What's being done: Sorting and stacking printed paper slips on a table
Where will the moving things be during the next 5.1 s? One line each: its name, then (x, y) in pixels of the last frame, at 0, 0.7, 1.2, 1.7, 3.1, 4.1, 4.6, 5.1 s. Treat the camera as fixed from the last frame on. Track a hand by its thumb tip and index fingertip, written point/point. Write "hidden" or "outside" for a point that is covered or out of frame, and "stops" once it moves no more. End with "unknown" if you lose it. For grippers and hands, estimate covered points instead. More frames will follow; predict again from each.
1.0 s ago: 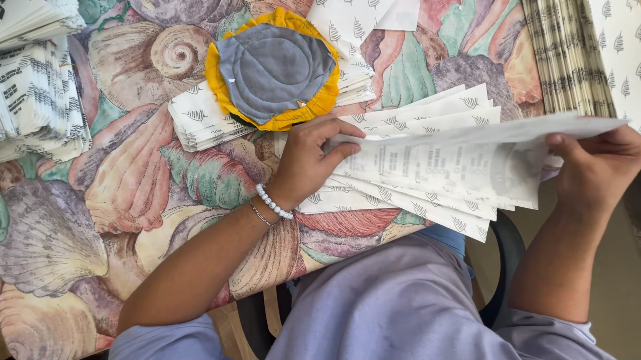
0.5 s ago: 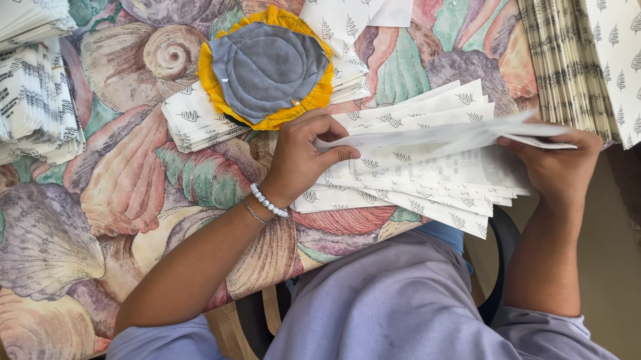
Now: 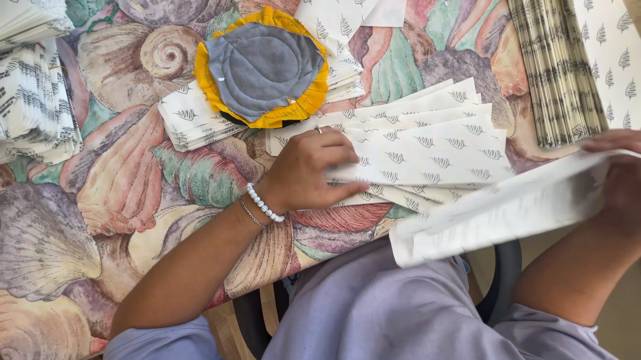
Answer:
white fern-printed paper slip: (511, 205) (503, 168) (482, 157) hidden (440, 150) hidden hidden hidden
stack of fern-printed paper slips: (401, 155) (401, 155) (401, 155) (401, 155) (401, 155) (404, 160) (415, 193) (597, 57)
left hand: (365, 187)/(357, 163) (344, 158)/(358, 154) (357, 157)/(369, 152) (377, 178)/(364, 156) (362, 151)/(367, 148) (370, 200)/(373, 145) (363, 202)/(373, 142) (544, 153)/outside
right hand: (617, 159)/(610, 149) (611, 168)/(593, 148) (550, 142)/(579, 131) unknown

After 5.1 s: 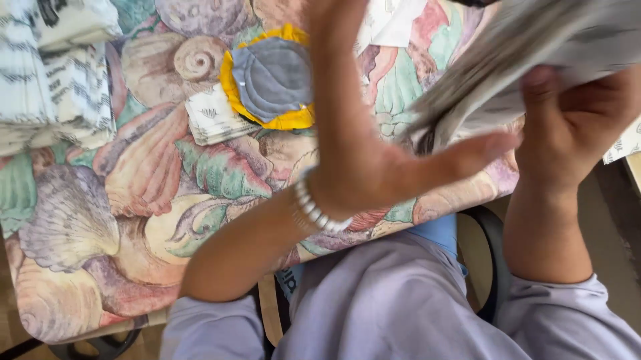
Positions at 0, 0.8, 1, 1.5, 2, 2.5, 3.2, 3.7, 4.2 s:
stack of fern-printed paper slips: (521, 65) (509, 62) (546, 70) (521, 61) (534, 65) (518, 61) (479, 89) (464, 83) (432, 81)
left hand: (498, 148)/(433, 15) (456, 108)/(451, 65) (467, 98)/(458, 56) (459, 128)/(441, 83) (468, 116)/(442, 48) (462, 111)/(437, 52) (497, 127)/(506, 10) (485, 105)/(498, 27) (449, 107)/(470, 40)
right hand: (524, 69)/(553, 62) (474, 99)/(497, 74) (492, 98)/(539, 63) (477, 118)/(497, 69) (473, 115)/(487, 84) (474, 109)/(498, 60) (434, 172)/(508, 31) (403, 178)/(490, 49) (374, 161)/(406, 82)

